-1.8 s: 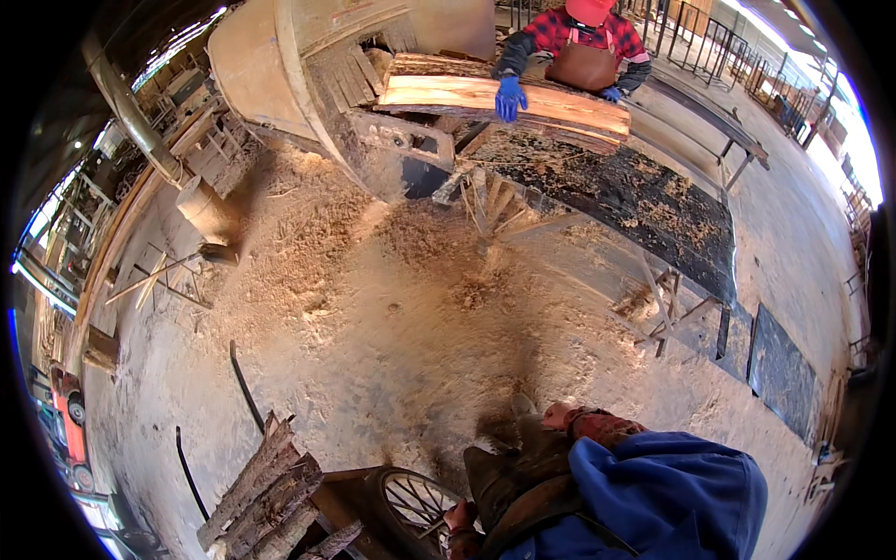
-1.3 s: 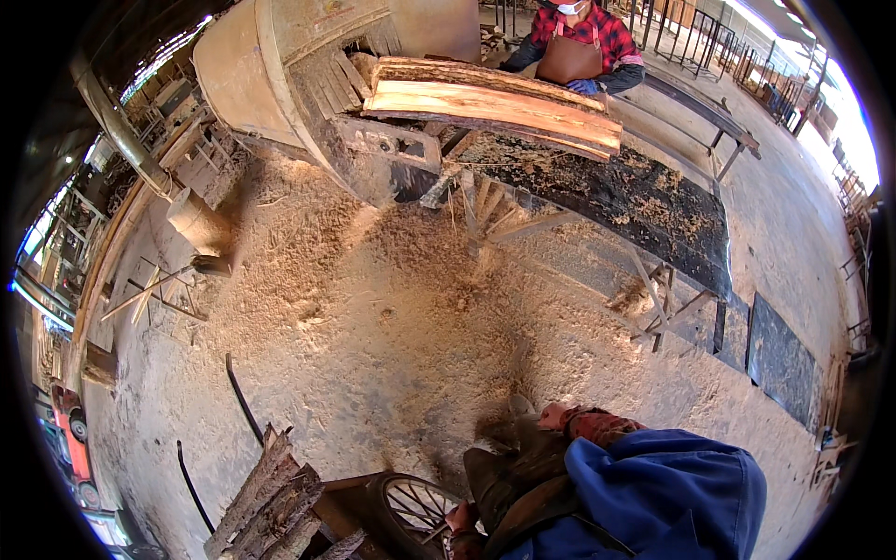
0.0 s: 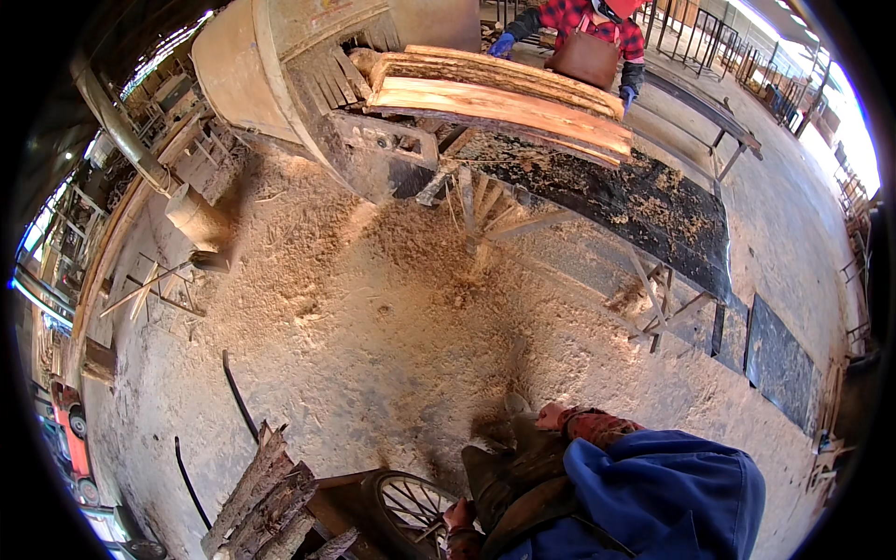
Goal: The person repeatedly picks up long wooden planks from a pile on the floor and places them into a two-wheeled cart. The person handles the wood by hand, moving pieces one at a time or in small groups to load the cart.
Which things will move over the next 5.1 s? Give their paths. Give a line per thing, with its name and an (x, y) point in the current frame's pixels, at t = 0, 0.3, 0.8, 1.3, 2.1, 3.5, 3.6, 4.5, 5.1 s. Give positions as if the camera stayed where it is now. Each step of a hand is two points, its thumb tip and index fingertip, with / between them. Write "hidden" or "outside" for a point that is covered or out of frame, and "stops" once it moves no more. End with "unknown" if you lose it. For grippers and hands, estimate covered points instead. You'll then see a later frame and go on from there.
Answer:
left hand: (471, 502)/(468, 507) (470, 501)/(468, 505) (466, 498)/(469, 504) (465, 495)/(468, 500) (468, 500)/(465, 507) (469, 479)/(472, 482) (470, 474)/(472, 477) (474, 444)/(477, 448) (457, 403)/(461, 408)
right hand: (536, 425)/(541, 423) (536, 425)/(542, 423) (535, 425)/(541, 422) (535, 423)/(540, 421) (532, 425)/(538, 425) (553, 405)/(556, 407) (558, 397)/(561, 400) (589, 379)/(589, 381) (579, 353)/(578, 357)

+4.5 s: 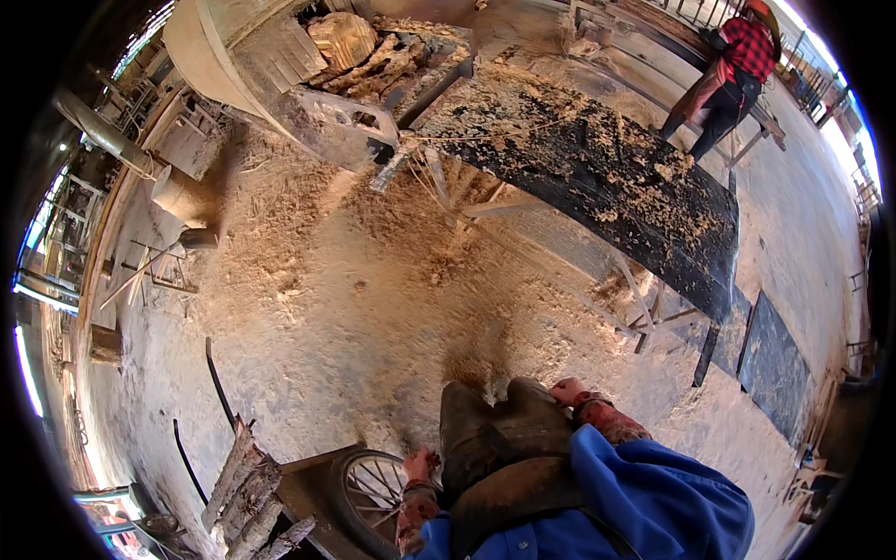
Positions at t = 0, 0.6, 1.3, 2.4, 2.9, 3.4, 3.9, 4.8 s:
thin wooden stick: hidden hidden hidden (491, 204) (491, 204) (495, 228) (463, 268) (360, 308)
left hand: (424, 447)/(427, 451) (409, 406)/(413, 410) (407, 395)/(411, 398) (442, 357)/(442, 357) (432, 347)/(433, 346) (429, 335)/(431, 334) (444, 340)/(447, 340) (387, 325)/(388, 321)
right hand: (551, 391)/(552, 392) (542, 365)/(541, 367) (500, 314)/(506, 317) (482, 269)/(487, 267) (477, 235)/(475, 224) (483, 255)/(486, 248) (466, 302)/(468, 300) (404, 322)/(396, 319)

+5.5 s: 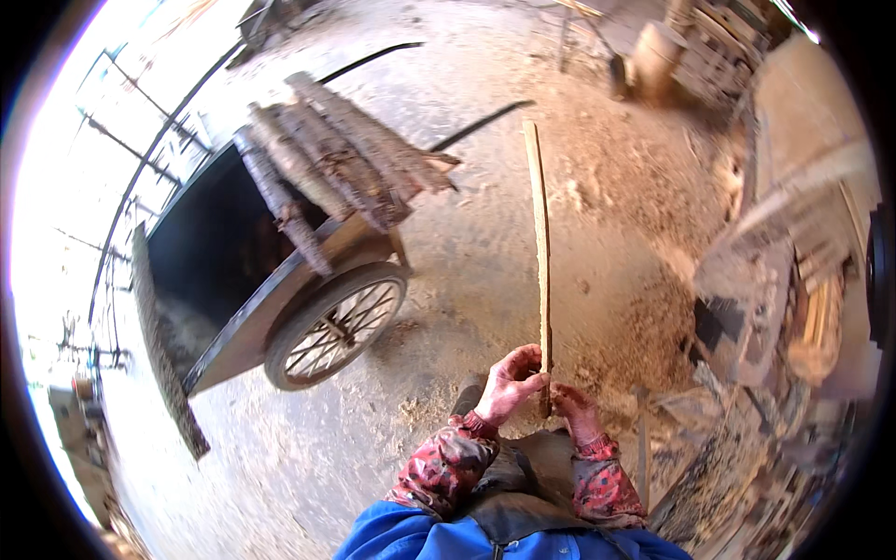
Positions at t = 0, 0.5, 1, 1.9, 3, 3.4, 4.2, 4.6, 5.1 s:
thin wooden stick: (542, 266) (235, 246) hidden hidden hidden hidden hidden hidden hidden
reddish-brown bark slab: hidden hidden hidden (806, 322) (806, 322) (805, 318) (801, 328) (795, 365) (752, 421)
left hand: (544, 376)/(543, 353) (270, 295)/(267, 285) (387, 397)/(387, 402) (504, 393)/(501, 393) (483, 381)/(481, 382) (519, 405)/(515, 408) (505, 424)/(499, 426) (496, 409)/(493, 412) (499, 397)/(497, 399)
right hand: (559, 396)/(554, 388) (533, 395)/(533, 392) (518, 413)/(520, 413) (576, 458)/(574, 461) (720, 422)/(722, 423) (780, 354)/(789, 353) (774, 365)/(775, 371) (738, 439)/(738, 444) (635, 492)/(634, 493)

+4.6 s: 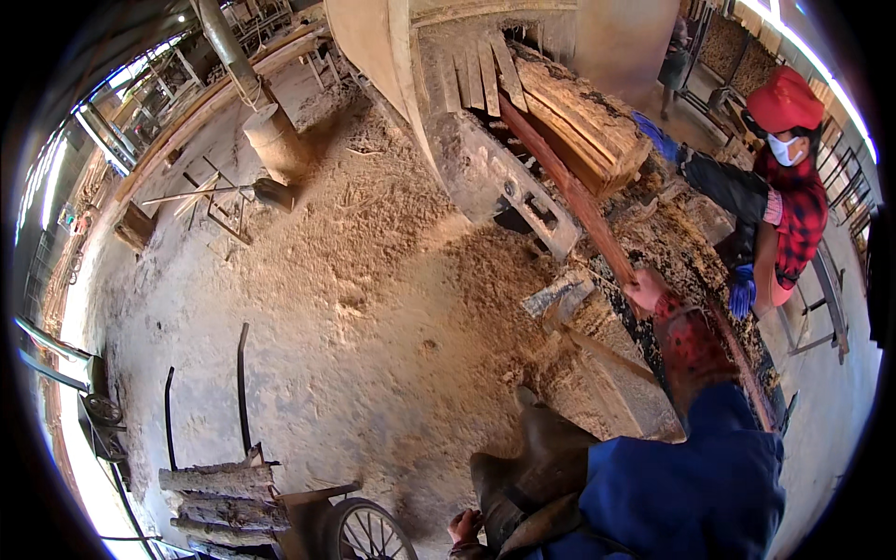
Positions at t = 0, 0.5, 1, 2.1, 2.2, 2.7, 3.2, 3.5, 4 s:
reddish-brown bark slab: (574, 193) (587, 323) (561, 351) outside outside outside outside stops
left hand: (470, 511)/(474, 511) (457, 509)/(461, 508) (547, 430)/(546, 434) outside outside outside outside outside outside
right hand: (627, 286)/(634, 283) (599, 451)/(604, 445) (560, 481)/(560, 475) (481, 525)/(477, 515) (470, 533)/(468, 525) outside (453, 529)/(456, 526) (472, 523)/(476, 520) (494, 542)/(497, 538)

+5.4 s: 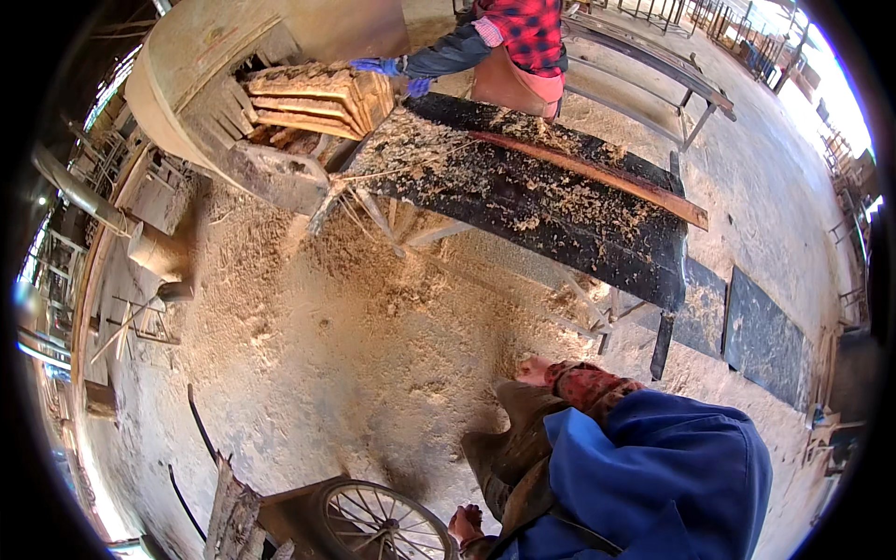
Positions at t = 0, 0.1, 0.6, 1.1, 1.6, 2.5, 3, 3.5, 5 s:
rough tapered bark slab: (595, 171) (595, 171) (595, 171) (595, 171) (546, 160) (507, 258) (362, 464) outside outside
left hand: (460, 507)/(465, 509) (459, 496)/(464, 498) (444, 471)/(451, 474) (468, 442)/(474, 446) (506, 429)/(512, 431) (511, 437)/(518, 437) (472, 429)/(476, 422) (438, 500)/(453, 502) outside
right hand: (517, 379)/(524, 378) (527, 367)/(535, 367) (556, 339)/(559, 343) (599, 215)/(602, 210) (602, 193)/(610, 172) (588, 237)/(587, 231) (441, 398)/(441, 385) (402, 517)/(395, 508) (372, 507)/(374, 487)

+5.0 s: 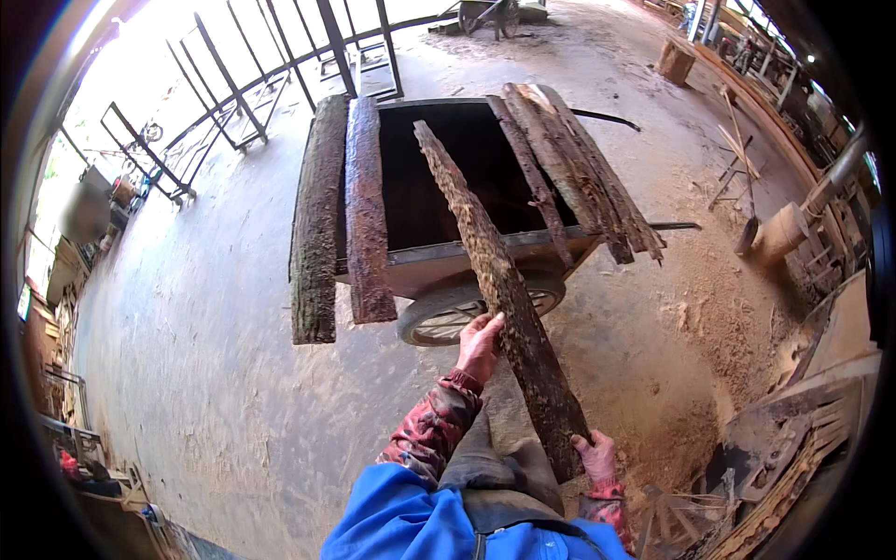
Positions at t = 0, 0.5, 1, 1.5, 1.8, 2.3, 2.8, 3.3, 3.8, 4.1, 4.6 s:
rough tapered bark slab: (500, 280) (397, 239) (359, 209) (356, 209) (360, 202) (360, 202) hidden hidden hidden hidden hidden
left hand: (502, 319)/(506, 318) (404, 366)/(413, 366) (384, 436)/(388, 438) (387, 437)/(391, 440) (391, 434)/(395, 437) (403, 388)/(404, 394) (473, 410)/(471, 414) (494, 425)/(492, 426) (500, 411)/(495, 413) (496, 400)/(493, 405) (476, 411)/(474, 407)
right hand: (575, 443)/(581, 448) (475, 345)/(491, 358) (388, 282)/(401, 297) (374, 289)/(388, 295) (424, 350)/(432, 347) (485, 442)/(490, 447) (516, 483)/(515, 488) (527, 517)/(524, 520) (524, 505)/(521, 508) (515, 508)/(513, 511) (510, 501)/(506, 504)

